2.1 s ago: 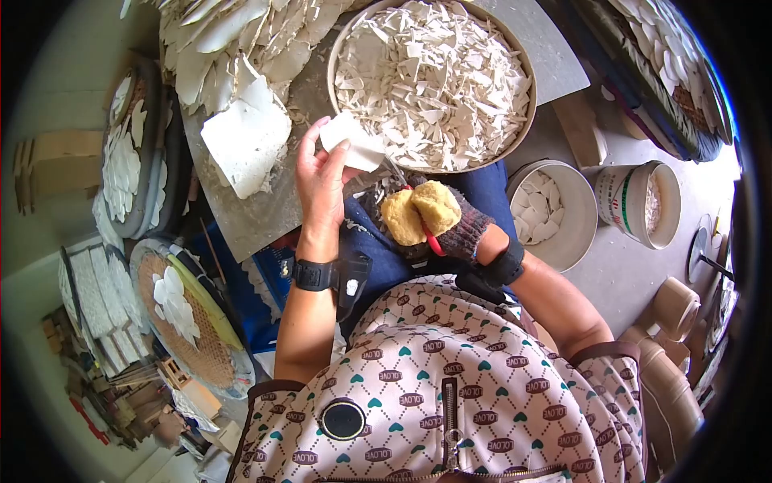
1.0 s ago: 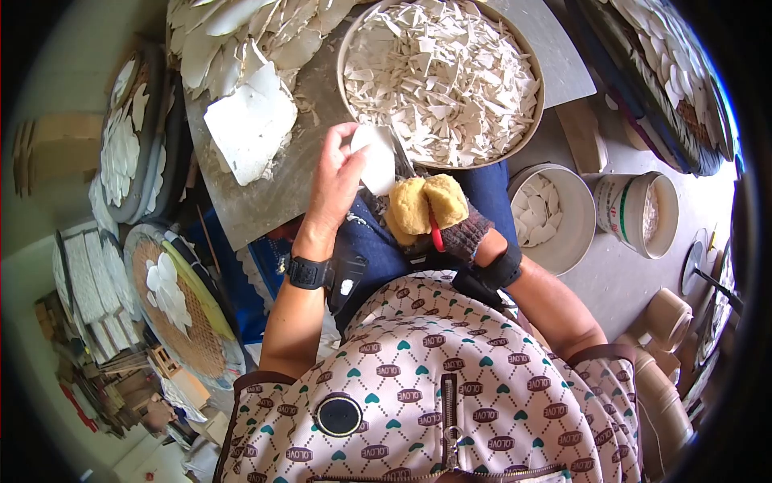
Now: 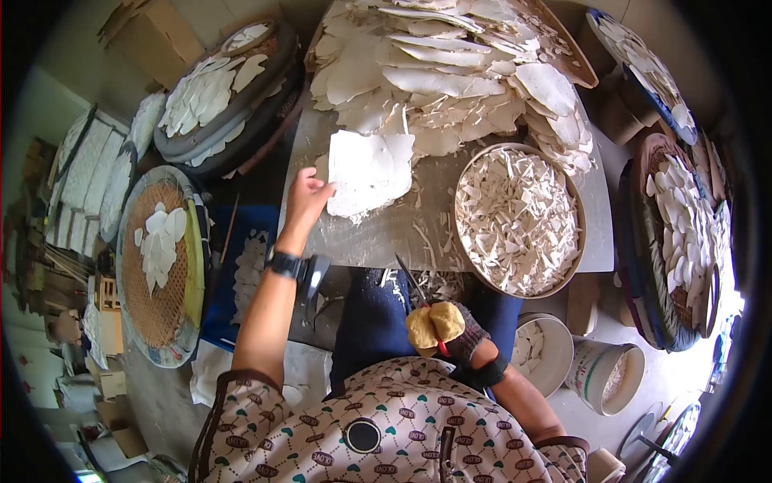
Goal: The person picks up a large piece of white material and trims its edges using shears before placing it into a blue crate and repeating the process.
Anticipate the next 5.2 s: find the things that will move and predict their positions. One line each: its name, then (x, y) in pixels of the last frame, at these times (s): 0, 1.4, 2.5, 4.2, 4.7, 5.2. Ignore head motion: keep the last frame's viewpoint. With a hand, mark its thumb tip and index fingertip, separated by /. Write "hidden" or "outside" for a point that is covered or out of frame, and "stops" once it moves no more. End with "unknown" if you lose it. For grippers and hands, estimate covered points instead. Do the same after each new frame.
shears with yellow padded red handles: (425, 307) (435, 311) (439, 313) hidden (521, 281) (515, 286)
large white sheet: (368, 171) (375, 198) (389, 218) hidden (479, 233) (448, 204)
left hand: (332, 186)/(319, 175) (335, 227)/(333, 206) (348, 241)/(357, 242) unknown
right hand: (418, 338)/(418, 323) (429, 341)/(430, 325) (433, 338)/(435, 326) unknown

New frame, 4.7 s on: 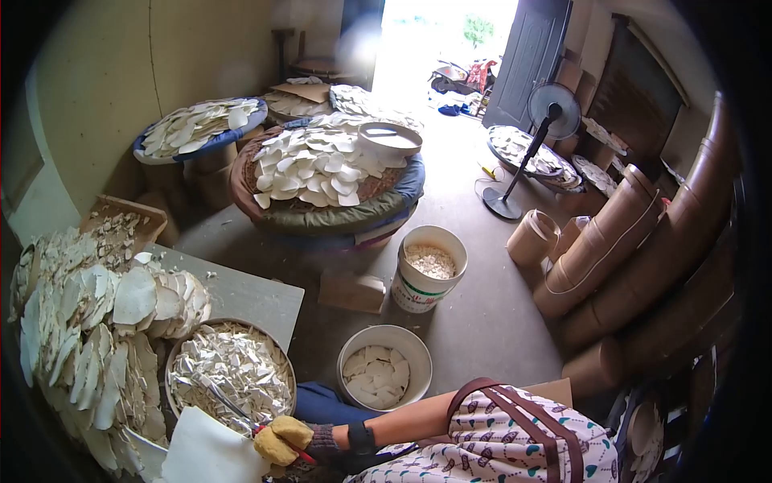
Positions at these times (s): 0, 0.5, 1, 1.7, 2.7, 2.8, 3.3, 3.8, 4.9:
shears with yellow padded red handles: (258, 429) (260, 437) (270, 452) (265, 457) (266, 454) (267, 453) (269, 451) (275, 444) (266, 452)
large white sheet: (211, 453) (186, 465) outside outside (215, 471) (215, 471) (221, 469) outside (217, 482)
left hand: outside/(219, 480) outside outside outside outside/(183, 481) outside/(184, 479) outside/(189, 475) outside/(206, 475) outside
right hand: (280, 443)/(269, 448) (267, 437)/(261, 456) (282, 445)/(272, 453) (279, 473)/(269, 471) (289, 475)/(274, 470) (289, 476)/(272, 470) (287, 470)/(275, 469) (293, 456)/(279, 457) (279, 468)/(270, 467)

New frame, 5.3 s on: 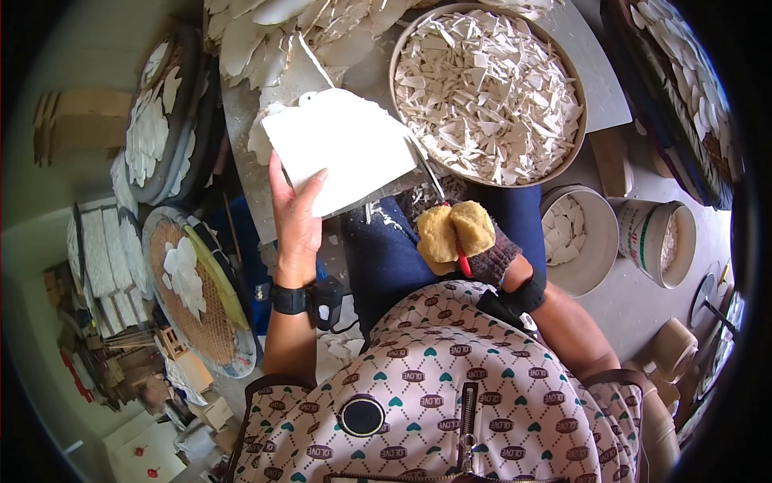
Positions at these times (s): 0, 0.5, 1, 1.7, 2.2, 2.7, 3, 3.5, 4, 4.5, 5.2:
shears with yellow padded red handles: (445, 205) (451, 202) (447, 201) (421, 209) (419, 204) (431, 196) (426, 193) (431, 195) (441, 185) (430, 191) (420, 213)
large white sheet: (338, 150) (352, 149) (362, 159) (340, 185) (344, 187) (354, 176) (348, 174) (356, 182) (352, 187) (312, 174) (205, 194)
left hand: (324, 175)/(287, 143) (335, 170)/(301, 132) (339, 179)/(308, 135) (318, 207)/(290, 162) (320, 209)/(293, 159) (316, 200)/(306, 164) (360, 205)/(354, 187) (360, 213)/(351, 187) (346, 220)/(343, 187) (284, 198)/(291, 180) (204, 233)/(194, 211)
right hand: (448, 227)/(432, 221) (452, 224)/(433, 222) (436, 241)/(430, 228) (411, 243)/(405, 235) (418, 235)/(408, 226) (420, 234)/(413, 220) (418, 236)/(411, 219) (421, 227)/(414, 217) (426, 217)/(421, 203) (441, 209)/(415, 201) (425, 236)/(414, 227)

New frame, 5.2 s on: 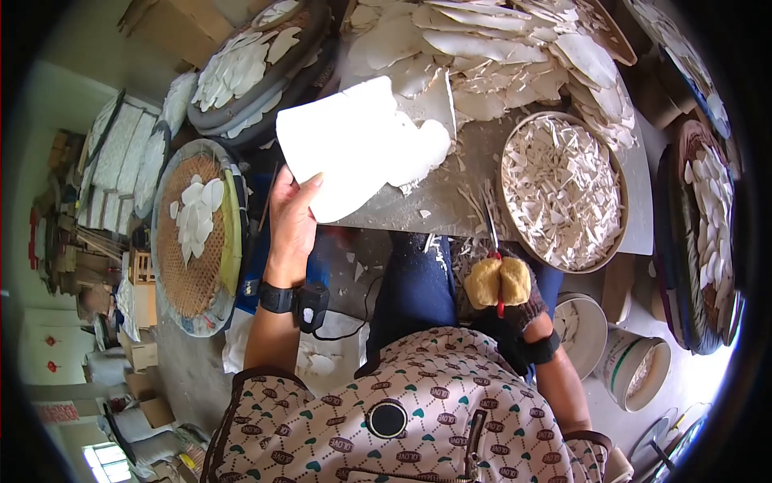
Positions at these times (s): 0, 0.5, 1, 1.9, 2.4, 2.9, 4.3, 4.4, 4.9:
shears with yellow padded red handles: (496, 256) (485, 268) (471, 263) (490, 254) (492, 263) (492, 258) (492, 265) (492, 270) (491, 264)
large white sheet: (341, 145) (362, 148) (424, 171) (456, 177) (456, 132) (458, 171) (466, 151) (448, 131) (460, 167)
left hand: (320, 177)/(317, 152) (324, 170)/(323, 147) (390, 177)/(377, 138) (426, 177)/(415, 135) (418, 157)/(426, 142) (405, 166)/(422, 149) (439, 173)/(440, 150) (426, 150)/(430, 131) (434, 166)/(434, 165)
right hand: (494, 275)/(485, 265) (474, 298)/(470, 283) (474, 288)/(461, 275) (502, 274)/(487, 262) (511, 276)/(492, 267) (508, 275)/(490, 262) (503, 274)/(488, 269) (496, 281)/(485, 276) (507, 287)/(492, 272)

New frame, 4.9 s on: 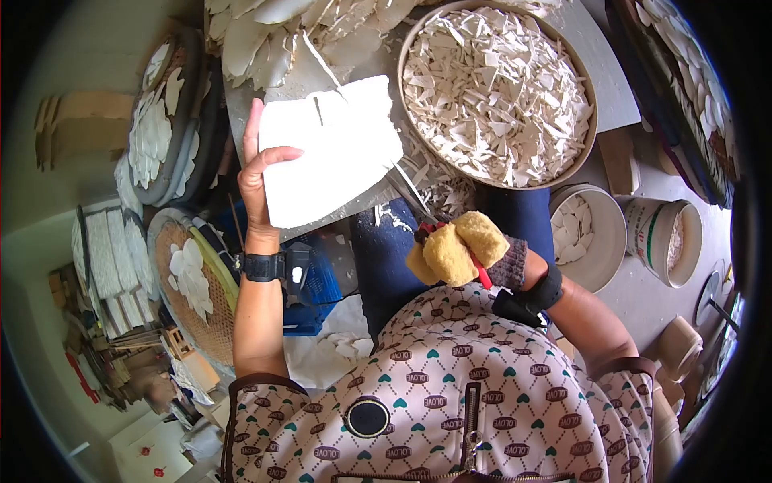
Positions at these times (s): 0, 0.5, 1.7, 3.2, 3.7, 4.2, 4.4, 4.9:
shears with yellow padded red handles: (433, 226) (430, 224) (410, 201) (433, 233) (418, 262) (442, 214) (444, 201) (430, 210)
large white sheet: (328, 150) (339, 168) (322, 165) (126, 171) hidden hidden hidden hidden
angular white offcut: hidden hidden (375, 138) (375, 138) (381, 137) (344, 147) (359, 158) (367, 160)
left hand: (307, 160)/(305, 160) (313, 168)/(317, 170) (311, 156)/(310, 148) (158, 197)/(160, 184) (358, 159)/(368, 139) (316, 158)/(319, 144) (350, 176)/(339, 151) (369, 170)/(344, 143)
right hand: (463, 245)/(438, 234) (474, 221)/(444, 220) (434, 222)/(409, 205) (447, 243)/(430, 240) (422, 287)/(408, 272) (455, 230)/(440, 224) (460, 207)/(442, 207) (426, 242)/(413, 235)

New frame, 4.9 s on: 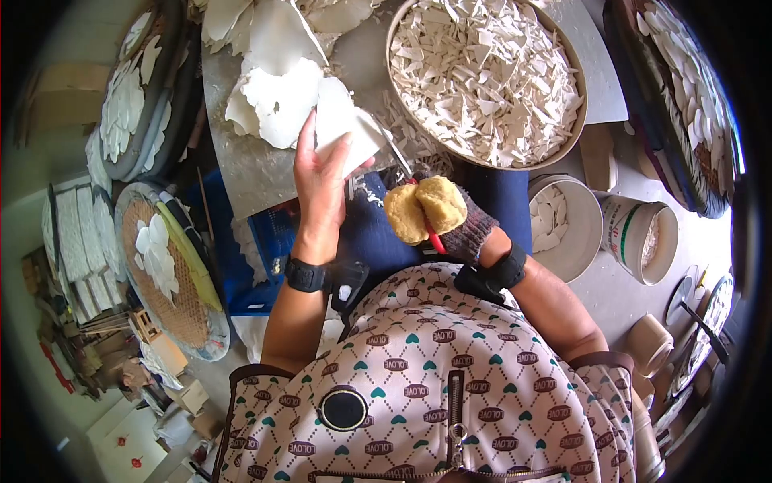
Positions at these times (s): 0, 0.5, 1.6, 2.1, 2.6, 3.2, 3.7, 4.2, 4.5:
shears with yellow padded red handles: (413, 182) (411, 179) (396, 188) (406, 188) (420, 170) (424, 171) (428, 171) stops
angular white offcut: (346, 129) (354, 129) (320, 120) (338, 124) (324, 114) (332, 121) (375, 125) (382, 126) (384, 136)
left hand: (349, 136)/(324, 108) (357, 138)/(338, 107) (310, 128)/(319, 117) (327, 126)/(339, 119) (321, 131)/(315, 115) (316, 127)/(287, 106) (368, 128)/(349, 95) (376, 127)/(365, 97) (377, 136)/(372, 104)
right hand: (407, 215)/(392, 208) (407, 213)/(395, 207) (421, 200)/(393, 196) (417, 218)/(396, 206) (430, 185)/(414, 178) (425, 196)/(408, 192) (425, 198)/(408, 196) (425, 215)/(415, 199) (421, 207)/(414, 196)

